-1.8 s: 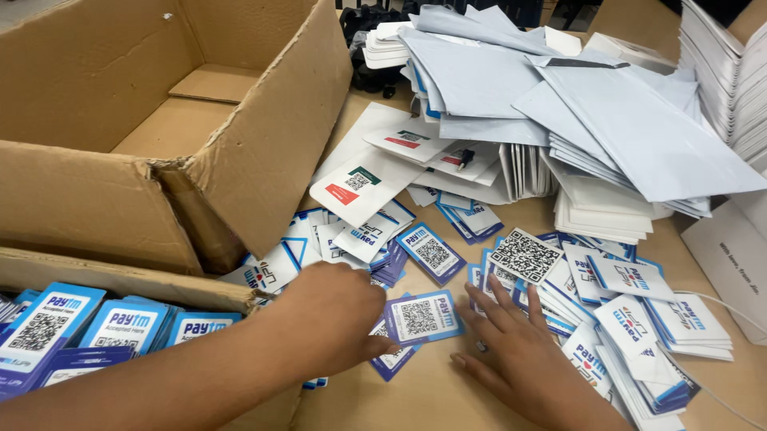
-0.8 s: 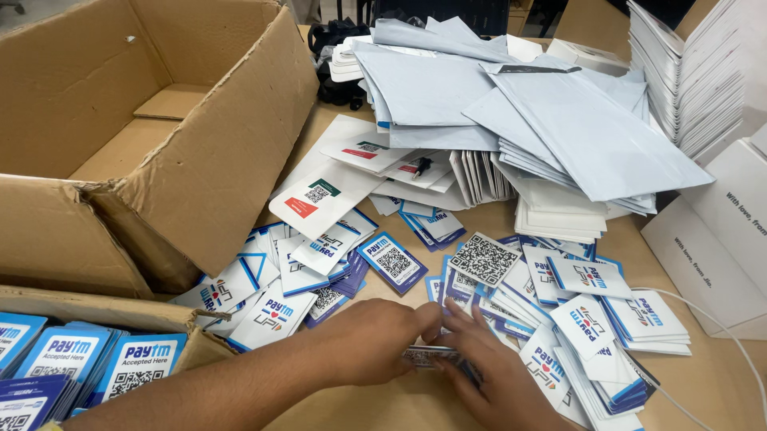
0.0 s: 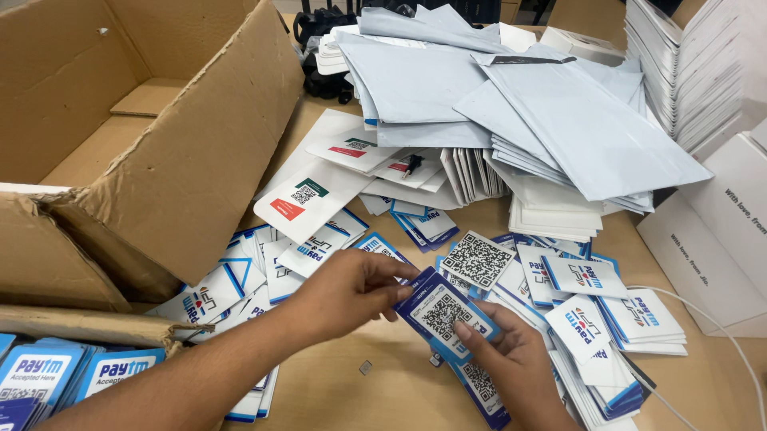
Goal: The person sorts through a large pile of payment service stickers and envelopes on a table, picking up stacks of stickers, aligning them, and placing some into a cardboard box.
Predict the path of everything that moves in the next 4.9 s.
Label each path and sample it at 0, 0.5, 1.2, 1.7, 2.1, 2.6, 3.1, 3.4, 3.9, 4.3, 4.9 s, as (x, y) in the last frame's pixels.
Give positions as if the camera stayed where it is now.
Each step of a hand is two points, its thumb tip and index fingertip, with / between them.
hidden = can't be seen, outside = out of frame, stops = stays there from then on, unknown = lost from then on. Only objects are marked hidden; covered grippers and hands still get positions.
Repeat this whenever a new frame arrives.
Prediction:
stack of blue Paytm QR stickers: (446, 316) (512, 284) (707, 245) (761, 240) outside outside (728, 252) (708, 253) (691, 257) (679, 258) (556, 273)
small bunch of purple-edged Paytm QR stickers: hidden hidden hidden hidden hidden hidden (620, 321) (620, 321) (599, 326) (478, 333) (435, 337)
thick bunch of Paytm UPI stickers: (598, 365) (598, 365) (598, 365) (598, 365) (598, 365) (598, 365) (598, 365) (598, 365) (603, 368) (474, 379) (455, 387)
small bunch of white Paytm UPI stickers: hidden hidden hidden hidden hidden hidden (504, 291) (475, 295) (431, 302) (362, 272) (350, 272)
black and green leaflet: (640, 381) (640, 381) (640, 381) (640, 381) hidden hidden hidden hidden (651, 366) (528, 392) (499, 393)
left hand: (410, 292)/(422, 280) (437, 351)/(462, 277) (514, 385)/(534, 329) (691, 321)/(680, 306) (683, 363)/(683, 327) (694, 287)/(731, 254) (520, 257)/(545, 225) (597, 305)/(612, 259) (632, 355)/(642, 241) (502, 374)/(550, 283) (450, 312)/(443, 254)
right hand: (460, 329)/(458, 312) (510, 292)/(491, 279) (720, 244)/(687, 237) outside/(744, 226) outside outside (738, 251)/(716, 240) (717, 253)/(697, 242) (705, 261)/(688, 252) (682, 258)/(661, 252) (571, 272)/(554, 257)

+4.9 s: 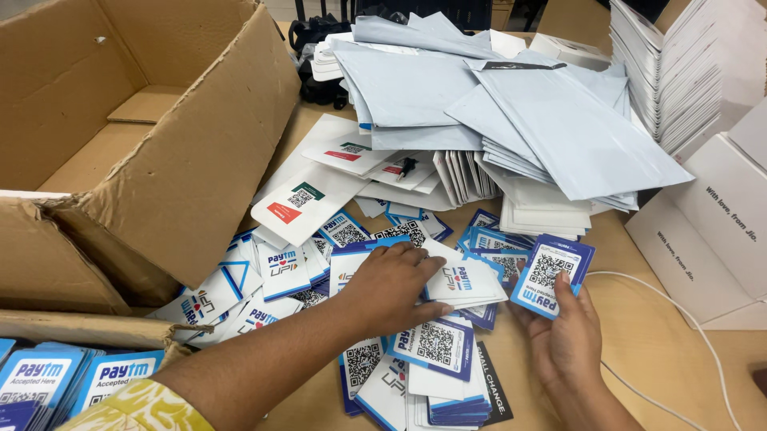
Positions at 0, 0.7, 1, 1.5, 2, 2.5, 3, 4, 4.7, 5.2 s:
stack of blue Paytm QR stickers: (551, 275) (541, 279) (523, 285) (506, 295) (498, 306) (469, 314) (477, 321) (519, 300) (515, 306) (528, 302)
small bunch of Paytm Accepted Here stickers: (465, 283) (458, 270) (465, 237) (479, 267) (459, 283) hidden hidden hidden hidden hidden
small bunch of purple-edged Paytm QR stickers: (433, 344) (433, 344) (433, 344) (433, 344) (433, 344) (433, 344) (437, 322) (443, 289) (471, 251) (470, 246)
left hand: (449, 314)/(441, 258) (444, 285)/(430, 277) (450, 235)/(449, 239) (459, 269)/(454, 247) (459, 258)/(472, 245) (478, 291)/(494, 251) (467, 379)/(528, 272) (428, 322)/(441, 263) (475, 288)/(457, 229) (481, 266)/(448, 253)
right hand: (566, 274)/(549, 260) (557, 281)/(534, 264) (544, 286)/(517, 270) (504, 296)/(491, 280) (519, 293)/(489, 283) (471, 325)/(466, 301) (496, 314)/(475, 294) (527, 288)/(513, 279) (500, 311)/(501, 282) (509, 299)/(521, 274)

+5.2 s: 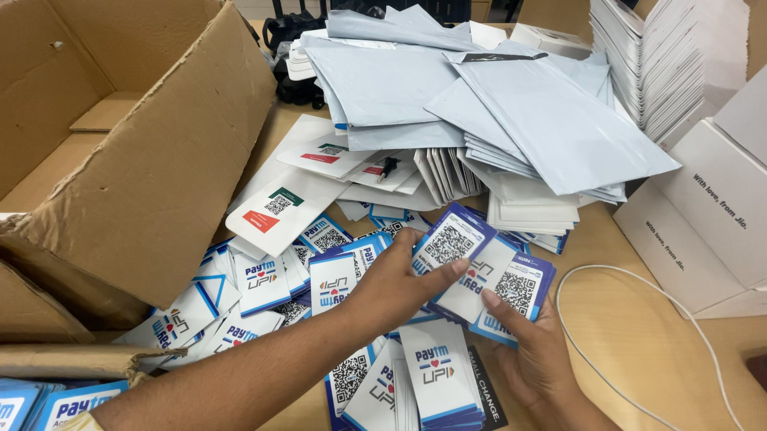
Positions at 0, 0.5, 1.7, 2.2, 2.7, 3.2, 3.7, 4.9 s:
stack of blue Paytm QR stickers: (513, 297) (506, 300) (495, 300) (501, 301) (526, 290) (523, 294) (489, 333) (478, 344)
small bunch of purple-edged Paytm QR stickers: (451, 244) (464, 255) (449, 262) hidden hidden hidden hidden hidden
thick bunch of Paytm UPI stickers: (441, 374) (441, 374) (441, 374) (441, 374) (457, 380) (460, 330) (457, 306) (457, 285)
left hand: (463, 264)/(430, 251) (462, 250)/(461, 251) (441, 260)/(452, 227) (485, 302)/(469, 264) (455, 420)/(488, 324) (451, 398)/(485, 265) (470, 375)/(505, 241) (475, 339)/(472, 255)
right hand: (493, 295)/(505, 268) (488, 296)/(494, 272) (526, 264)/(478, 267) (503, 286)/(485, 274) (529, 269)/(513, 261) (522, 276)/(508, 267) (488, 322)/(464, 296) (488, 308)/(461, 298)

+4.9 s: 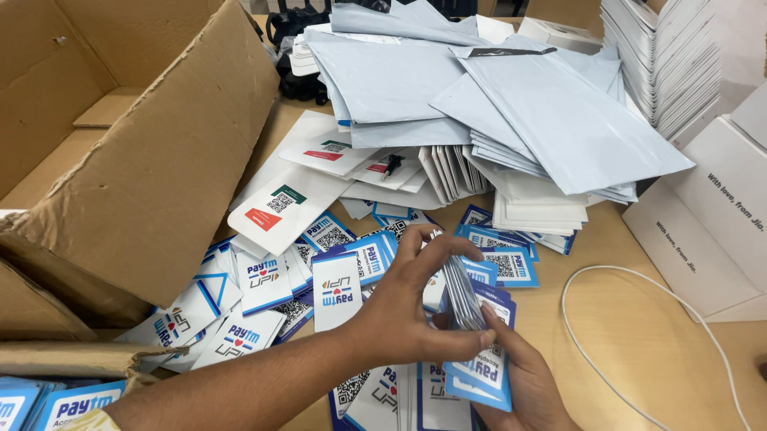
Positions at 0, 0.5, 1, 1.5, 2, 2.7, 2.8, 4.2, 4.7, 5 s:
stack of blue Paytm QR stickers: (482, 347) (513, 310) (521, 310) (515, 307) (466, 301) (469, 309) (472, 308) (463, 285) (503, 319) (488, 310)
thick bunch of Paytm UPI stickers: (461, 293) (450, 298) (474, 265) (498, 310) hidden hidden hidden hidden hidden hidden
left hand: (480, 345)/(476, 257) (452, 272)/(445, 248) (450, 259)/(423, 207) (482, 309)/(461, 281) (451, 303)/(450, 268) (446, 325)/(464, 285) (447, 314)/(468, 280) (460, 294)/(458, 267) (501, 389)/(482, 279) (481, 369)/(483, 250)
right hand: (492, 311)/(464, 300) (479, 309)/(484, 286) (554, 290)/(511, 277) (581, 308)/(529, 263) (483, 304)/(485, 278) (474, 314)/(482, 293) (475, 313)/(487, 288) (493, 308)/(507, 255) (522, 300)/(496, 280) (526, 304)/(487, 275)

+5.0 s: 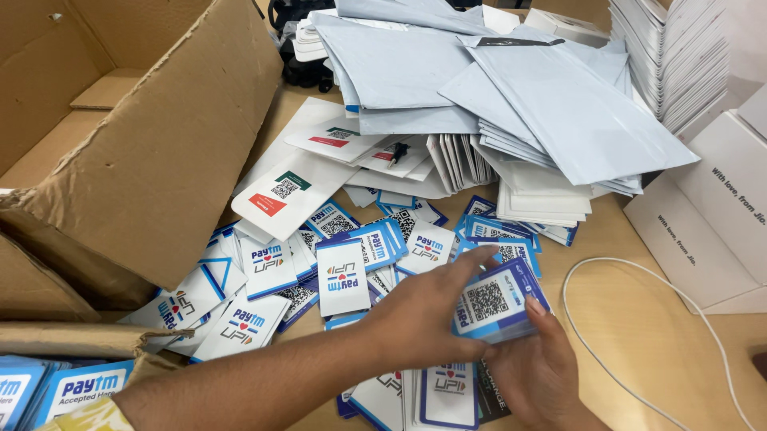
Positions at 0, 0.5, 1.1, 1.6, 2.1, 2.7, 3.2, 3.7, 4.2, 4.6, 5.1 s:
stack of blue Paytm QR stickers: (497, 302) (445, 328) (55, 375) outside outside outside outside outside outside outside hidden
stack of blue-bordered Paytm UPI stickers: (448, 385) (448, 385) (448, 385) (448, 385) (448, 385) (448, 385) (449, 386) (448, 363) (444, 367) (448, 367) (452, 367)
left hand: (488, 359)/(492, 242) (427, 407)/(481, 258) outside/(87, 309) outside outside (38, 365)/(2, 306) (369, 402)/(382, 279) (427, 415)/(416, 293) outside/(393, 317) (416, 377)/(408, 319) (427, 420)/(464, 345)
right hand: (534, 297)/(493, 268) (447, 366)/(448, 293) outside/(141, 369) outside outside outside/(212, 385) (437, 408)/(434, 292) (436, 386)/(443, 300) (444, 371)/(445, 306) (437, 374)/(458, 291) (464, 370)/(459, 315)

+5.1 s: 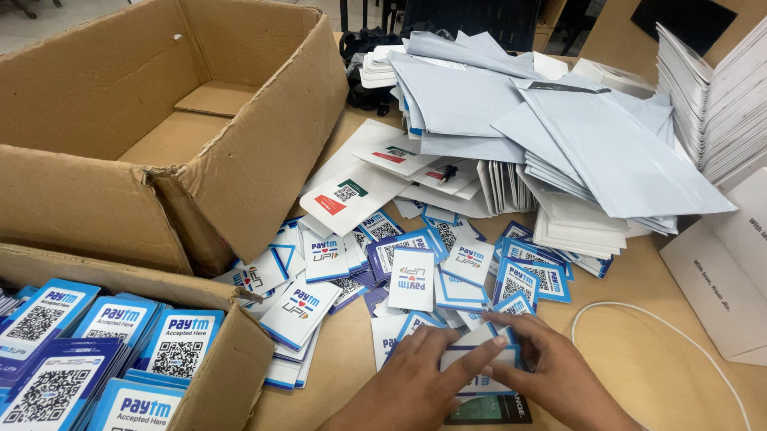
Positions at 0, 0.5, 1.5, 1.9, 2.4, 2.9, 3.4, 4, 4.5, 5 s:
stack of blue-bordered Paytm UPI stickers: (479, 363) (482, 346) (466, 349) (477, 327) (568, 327) (548, 329) (544, 332) (559, 332) (556, 332) (575, 329)
small bunch of white Paytm UPI stickers: (412, 279) (412, 279) (412, 279) (412, 279) (402, 275) (404, 273) (414, 277) (467, 314) (485, 333) hidden
left hand: (453, 405)/(495, 340) (445, 379)/(495, 349) (459, 359)/(466, 320) (463, 342)/(462, 320) (439, 280)/(417, 251) (420, 297)/(411, 245) (416, 271)/(397, 239) (458, 335)/(478, 331) (488, 372)/(499, 312) (471, 301)/(483, 282)
right hand: (490, 371)/(489, 322) (486, 360)/(495, 293) (475, 362)/(480, 320) (502, 338)/(546, 279) (589, 312)/(571, 286) (569, 308)/(544, 283) (563, 311)/(539, 281) (578, 315)/(561, 282) (576, 312)/(548, 281) (609, 314)/(574, 280)

